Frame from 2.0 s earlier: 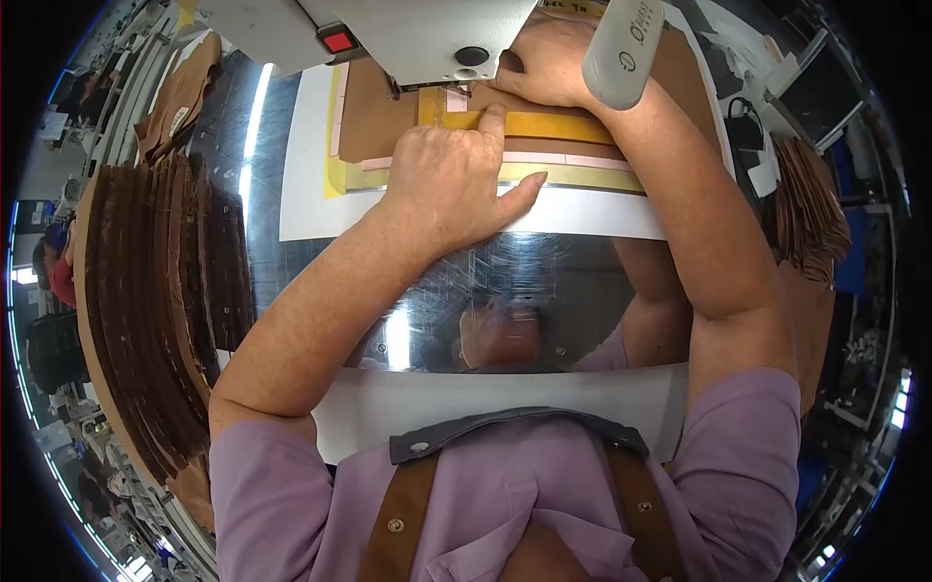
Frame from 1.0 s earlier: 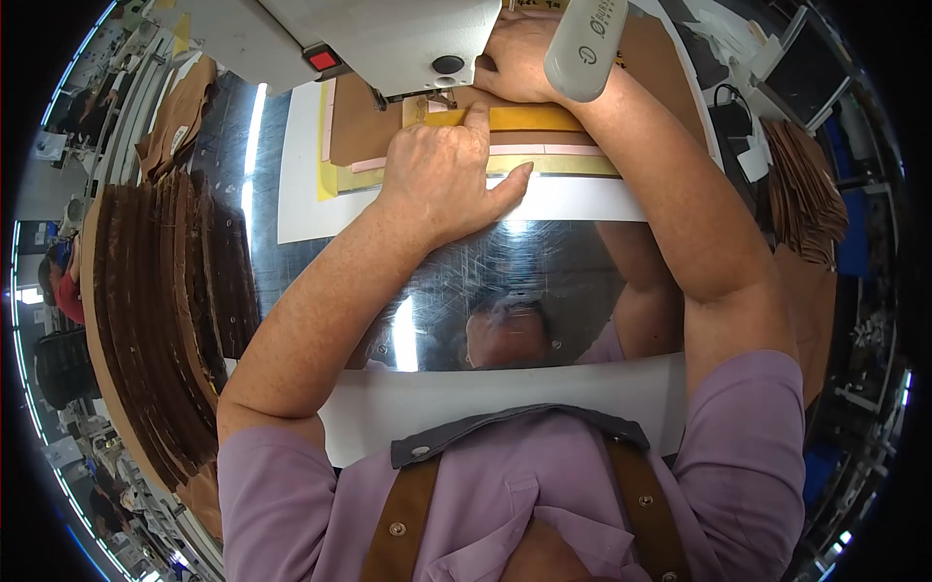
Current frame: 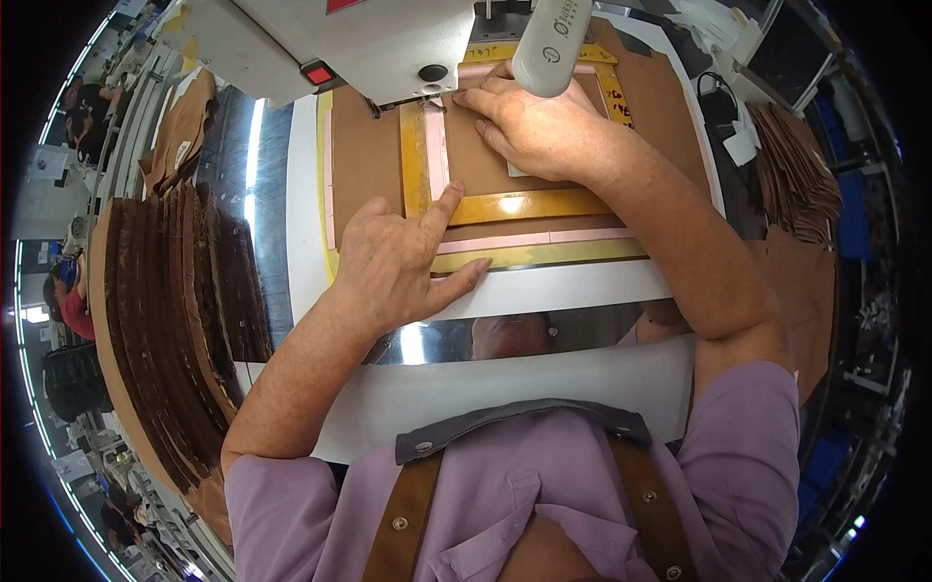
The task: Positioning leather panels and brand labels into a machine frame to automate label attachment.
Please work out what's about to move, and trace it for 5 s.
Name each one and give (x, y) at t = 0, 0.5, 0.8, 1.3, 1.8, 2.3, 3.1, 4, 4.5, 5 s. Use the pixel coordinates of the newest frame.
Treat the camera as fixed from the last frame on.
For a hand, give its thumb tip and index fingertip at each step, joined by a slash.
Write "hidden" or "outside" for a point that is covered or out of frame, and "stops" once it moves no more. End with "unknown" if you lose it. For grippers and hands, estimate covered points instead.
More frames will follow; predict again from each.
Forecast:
large brown leather panel with labelled pocket: (510, 153) (511, 180) (512, 180) (504, 186) (503, 176) (513, 170) (499, 173) (470, 173) (436, 172) (416, 172)
left hand: (475, 265)/(454, 188) (476, 313)/(462, 223) (477, 310)/(463, 225) (478, 220)/(466, 159) (463, 201)/(451, 133) (459, 199)/(457, 129) (460, 201)/(469, 137) (417, 208)/(418, 131) (385, 210)/(376, 129) (370, 201)/(356, 129)
right hand: (486, 123)/(469, 96) (488, 163)/(476, 139) (481, 169)/(471, 132) (479, 184)/(469, 127) (526, 183)/(528, 128) (553, 188)/(565, 122) (511, 174)/(531, 111) (469, 173)/(496, 112) (475, 177)/(503, 128) (475, 179)/(490, 128)

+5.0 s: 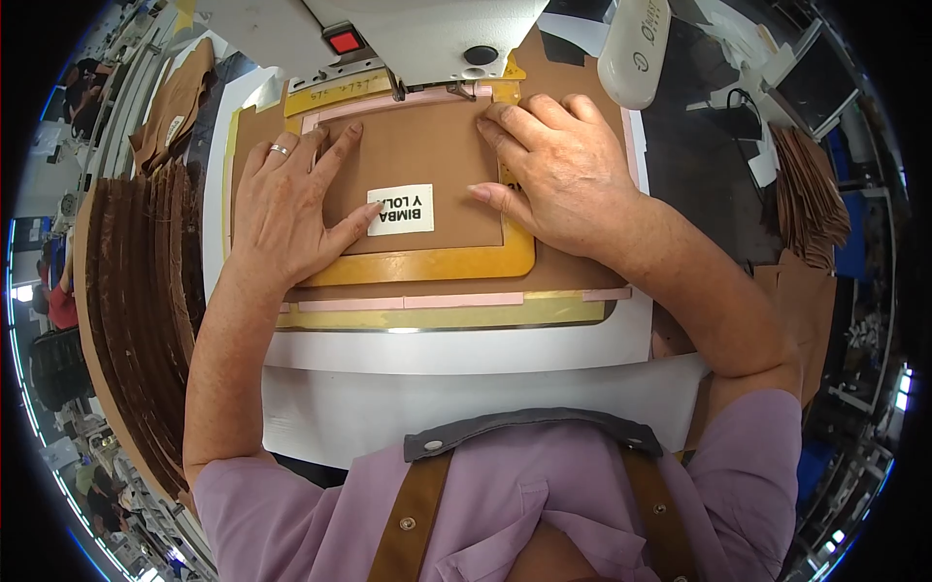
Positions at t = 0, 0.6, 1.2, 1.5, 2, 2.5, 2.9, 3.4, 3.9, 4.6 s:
large brown leather panel with labelled pocket: (412, 175) (403, 171) (399, 168) (397, 169) (394, 163) (395, 129) (403, 98) (406, 80) (406, 81) (423, 70)
left hand: (362, 203)/(351, 124) (440, 171)/(455, 110) (434, 172)/(452, 103) (435, 181)/(444, 113) (434, 198)/(446, 136) (422, 199)/(442, 154) (428, 173)/(440, 123) (422, 142)/(434, 106) (362, 122)/(356, 85) (270, 149)/(248, 125)
right hand: (476, 187)/(497, 132) (469, 195)/(473, 131) (481, 290)/(467, 236) (476, 286)/(467, 235) (473, 269)/(463, 224) (473, 224)/(463, 191) (461, 193)/(455, 150) (479, 142)/(478, 103) (476, 126)/(477, 84) (565, 95)/(590, 58)

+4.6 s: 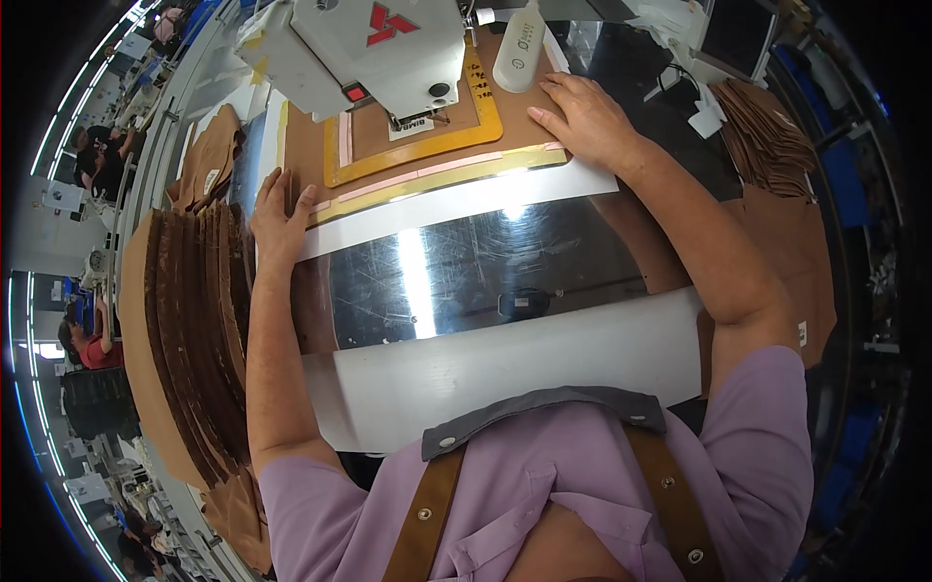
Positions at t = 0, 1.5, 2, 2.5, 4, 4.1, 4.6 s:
large brown leather panel with labelled pocket: (422, 116) (770, 293) (782, 274) stops
left hand: (309, 189)/(285, 172) (692, 449)/(707, 423) (527, 270)/(512, 260) (427, 237)/(415, 244) (486, 178)/(478, 189) (443, 190)/(435, 194) (520, 230)/(473, 161)
right hand: (532, 112)/(546, 80) (874, 299)/(885, 285) (742, 129)/(746, 121) (690, 126)/(701, 125) (557, 199)/(554, 161) (556, 220)/(553, 170) (543, 218)/(554, 150)

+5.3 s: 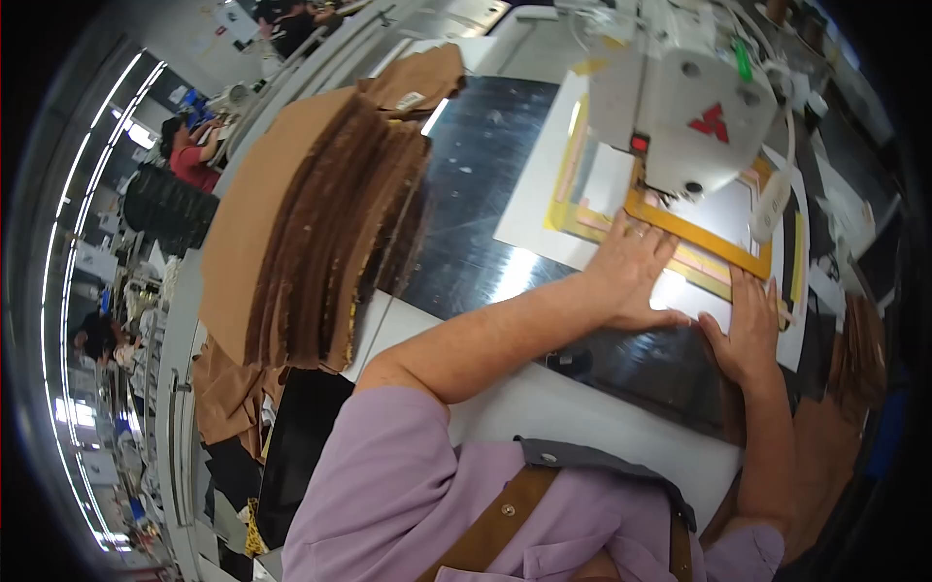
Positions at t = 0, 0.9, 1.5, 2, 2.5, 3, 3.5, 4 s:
large plain brown leather panel: (255, 211) (219, 250) (299, 137) (653, 375) (656, 378) (665, 396) (694, 377) (652, 355)
left hand: (681, 321)/(670, 229) (316, 124)/(304, 126) (275, 108)/(284, 98) (640, 367)/(673, 336) (666, 298)/(666, 284) (650, 296)/(678, 287) (603, 230)/(593, 229) (594, 206)/(587, 202)
right hand: (702, 317)/(737, 265) (739, 340)/(753, 304) (673, 380)/(678, 340) (792, 297)/(745, 282) (725, 345)/(733, 311) (739, 370)/(750, 351) (786, 362)/(781, 349) (751, 279)/(755, 291)

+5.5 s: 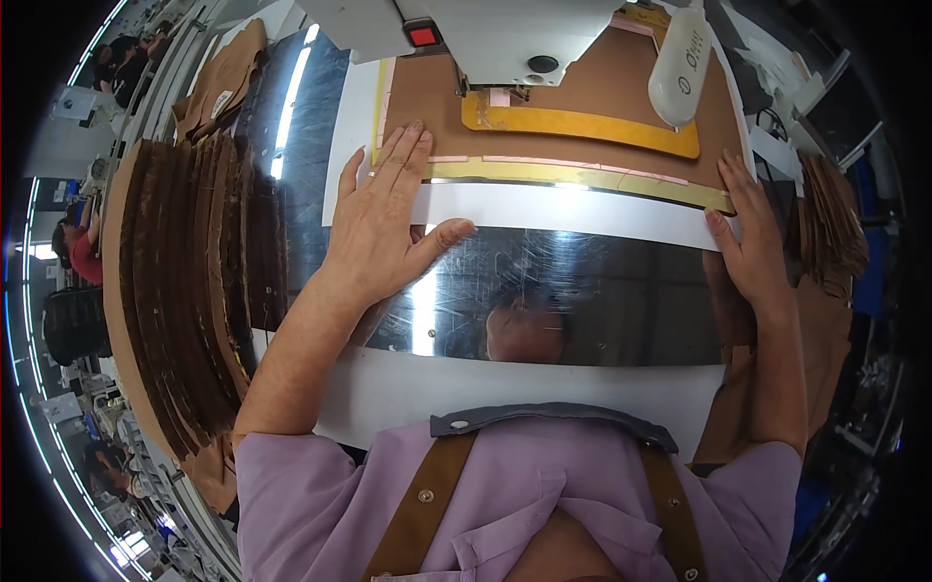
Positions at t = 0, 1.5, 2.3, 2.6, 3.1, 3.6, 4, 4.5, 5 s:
small brown leather piece with brand label: (845, 204) (845, 204) (845, 204) (845, 204) (845, 204) (840, 201) (846, 190) (645, 224) (648, 230)
left hand: (468, 227)/(424, 137) (431, 205)/(403, 136) (440, 206)/(411, 139) (438, 203)/(412, 139) (387, 190)/(370, 162) (387, 187)/(370, 167) (416, 177)/(406, 165) (508, 181)/(503, 162) (592, 172)/(590, 146)
right hand: (709, 209)/(723, 161) (708, 230)/(733, 183) (718, 227)/(737, 183) (720, 226)/(739, 183) (785, 196)/(794, 182) (846, 221)/(846, 224) (854, 221)/(860, 215) (607, 159)/(619, 141) (609, 164)/(617, 148)

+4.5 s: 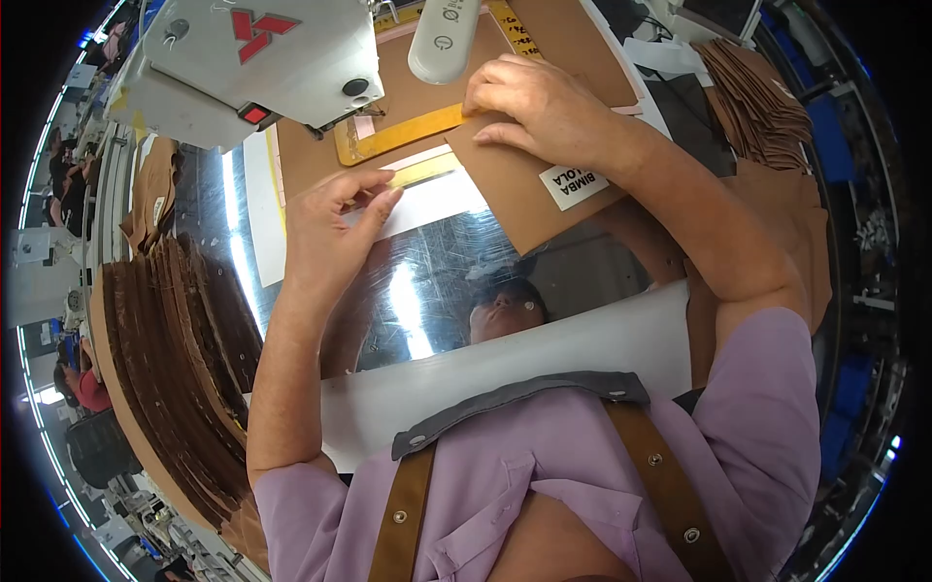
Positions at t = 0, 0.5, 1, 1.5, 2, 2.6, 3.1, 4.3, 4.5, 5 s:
small brown leather piece with brand label: (539, 178) (547, 182) (538, 149) (461, 93) (458, 83) (435, 80) (436, 67) (408, 89) (403, 89) (397, 115)
left hand: (392, 192)/(385, 177) (469, 151)/(460, 129) (411, 162)/(396, 164) (326, 80)/(322, 74) (371, 58)/(371, 47) (358, 67)/(358, 52) (363, 69)/(361, 52) (354, 89)/(354, 69) (347, 88)/(347, 68) (336, 96)/(334, 76)
right hand: (476, 134)/(481, 112) (482, 137)/(485, 120) (473, 91)/(475, 85) (393, 62)/(399, 55) (435, 38)/(433, 33) (485, 29)/(495, 26) (486, 11)/(494, 15) (374, 83)/(373, 58) (374, 83)/(369, 57) (361, 91)/(358, 60)

